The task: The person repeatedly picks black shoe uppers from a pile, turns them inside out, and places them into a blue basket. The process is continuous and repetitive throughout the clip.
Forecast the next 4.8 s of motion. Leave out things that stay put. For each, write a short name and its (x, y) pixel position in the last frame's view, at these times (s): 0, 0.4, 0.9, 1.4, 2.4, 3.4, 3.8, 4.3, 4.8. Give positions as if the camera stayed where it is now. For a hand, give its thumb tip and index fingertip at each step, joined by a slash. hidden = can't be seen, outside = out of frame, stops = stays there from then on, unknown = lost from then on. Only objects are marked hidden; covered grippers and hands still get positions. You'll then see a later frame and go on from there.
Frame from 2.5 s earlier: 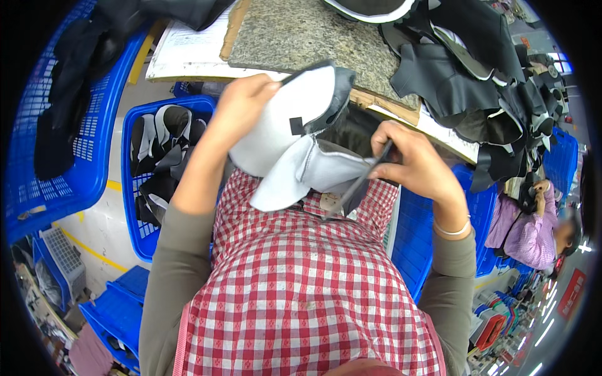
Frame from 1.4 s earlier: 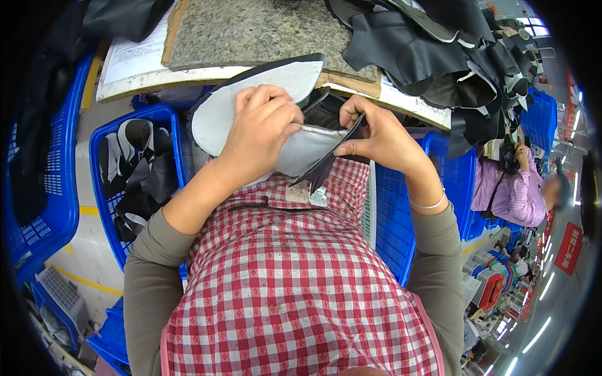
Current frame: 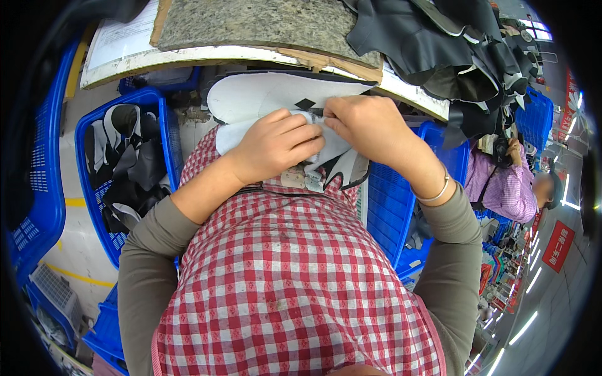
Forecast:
black shoe upper with white lining: (292, 122) (300, 123) (315, 125) (335, 140) (330, 120) (310, 128) (314, 120) (310, 134) (281, 124)
left hand: (306, 150)/(321, 139) (306, 154)/(316, 149) (309, 145)/(306, 135) (282, 180)/(306, 158) (303, 143)/(340, 121) (259, 123)/(261, 97) (273, 110)/(270, 105) (271, 114)/(270, 86) (255, 165)/(276, 162)
right hand: (331, 119)/(336, 115) (330, 123)/(335, 121) (360, 150)/(362, 120) (377, 203)/(386, 186) (321, 153)/(322, 147) (279, 139)/(278, 131) (282, 138)/(286, 133) (282, 128)/(279, 113) (285, 126)/(280, 114)

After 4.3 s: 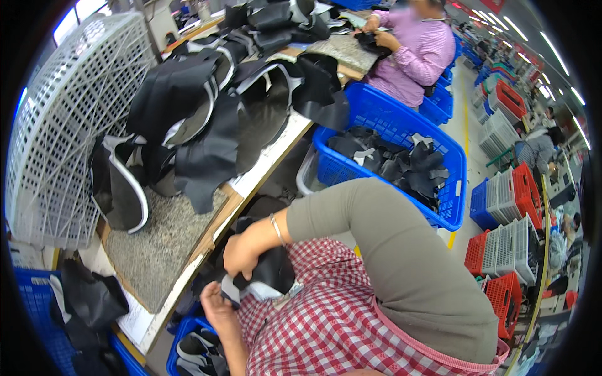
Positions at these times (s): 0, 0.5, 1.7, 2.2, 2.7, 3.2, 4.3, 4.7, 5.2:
black shoe upper with white lining: (263, 265) (251, 276) (267, 282) (268, 280) (267, 280) (264, 281) stops
left hand: (227, 291)/(212, 277) (262, 311)/(269, 298) (244, 280)/(243, 272) (245, 281)/(245, 273) (247, 282)/(246, 274) (249, 298)/(245, 287) (260, 289)/(250, 270) (257, 289)/(251, 271) (259, 291)/(251, 286)
right hand: (251, 279)/(242, 273) (251, 276)/(245, 270) (257, 269)/(251, 259) (256, 270)/(252, 260) (257, 272)/(252, 260) (263, 272)/(251, 256) (260, 260)/(257, 243) (261, 264)/(262, 256) (261, 267)/(261, 260)

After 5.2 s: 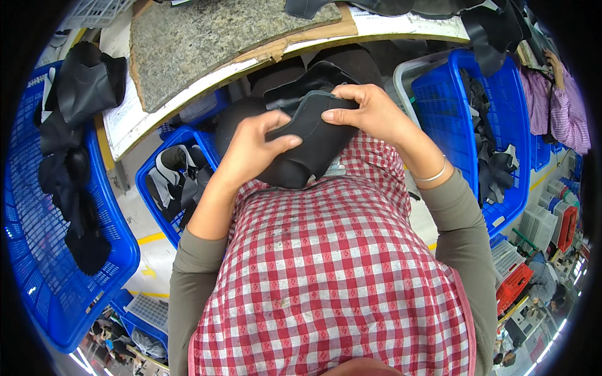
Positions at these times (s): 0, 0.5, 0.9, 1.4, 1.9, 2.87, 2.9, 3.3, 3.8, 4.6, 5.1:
black shoe upper with white lining: (299, 132) (276, 130) (275, 131) (303, 115) (190, 107) (22, 189) stops
black shoe upper with white lining: hidden hidden hidden outside outside hidden hidden (205, 50) (127, 32) (152, 48) outside
left hand: (298, 142)/(293, 131) (290, 101)/(292, 103) (286, 104)/(295, 106) (306, 126)/(302, 112) (122, 174)/(113, 169) unknown
right hand: (324, 118)/(326, 110) (297, 129)/(303, 107) (292, 134)/(300, 110) (301, 128)/(307, 112) (293, 94)/(286, 60) (265, 63)/(245, 32) (257, 46)/(234, 5) (240, 101)/(221, 59) outside outside outside

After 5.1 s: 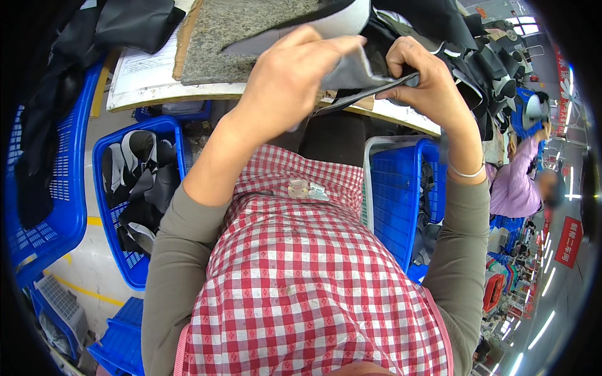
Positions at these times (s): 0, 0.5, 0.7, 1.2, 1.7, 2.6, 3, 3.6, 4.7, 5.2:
black shoe upper with white lining: (348, 56) (313, 75) (318, 101) (337, 162) (334, 147) (286, 145) (281, 151) (283, 160) (288, 147) (294, 149)
left hand: (320, 70)/(347, 43) (308, 87)/(310, 68) (282, 131)/(291, 126) (297, 205)/(312, 198) (330, 179)/(337, 172) (258, 136)/(248, 118) (246, 175)/(249, 174) (250, 142)/(261, 136) (257, 188)/(273, 186) (277, 156)/(279, 154)
right hand: (380, 92)/(404, 72) (378, 108)/(379, 101) (375, 160)/(382, 148) (374, 210)/(380, 194) (343, 182)/(348, 169) (297, 162)/(296, 161) (289, 183)/(290, 182) (283, 195)/(283, 184) (290, 159)/(284, 153) (289, 180)/(291, 167)

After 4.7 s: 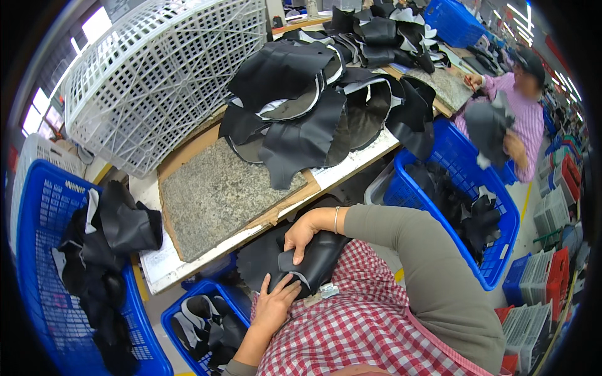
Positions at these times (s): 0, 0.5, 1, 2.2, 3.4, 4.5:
black shoe upper with white lining: (292, 258) (293, 259) (297, 263) (297, 268) stops
left hand: (288, 299)/(299, 291) (284, 271)/(285, 269) (291, 270)/(292, 263) (297, 269)/(297, 263) (304, 272)/(304, 265) (299, 250)/(298, 242)
right hand: (296, 266)/(294, 263) (302, 282)/(298, 272) (314, 267)/(311, 257) (308, 265)/(307, 250) (308, 265)/(303, 247) (303, 256)/(309, 247)

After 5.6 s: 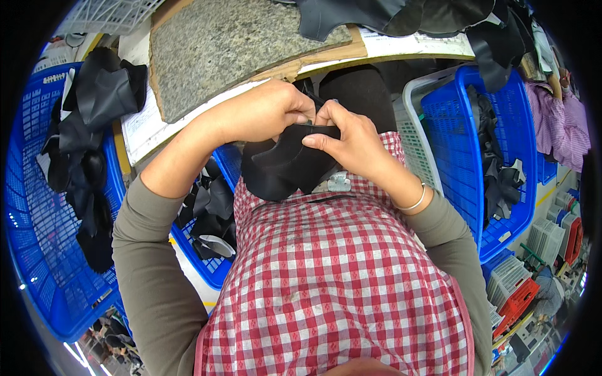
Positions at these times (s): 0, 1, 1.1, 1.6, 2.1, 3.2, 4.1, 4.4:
black shoe upper with white lining: (292, 155) (195, 66) (201, 14) (238, 33) (227, 51) (257, 91) (261, 97) (267, 98)
right hand: (304, 141)/(321, 123) (306, 115)/(301, 108) (220, 104)/(188, 97) (292, 61)/(284, 68) (306, 37)/(293, 69) (300, 110)/(282, 96) (304, 120)/(295, 111) (313, 135)/(293, 119)

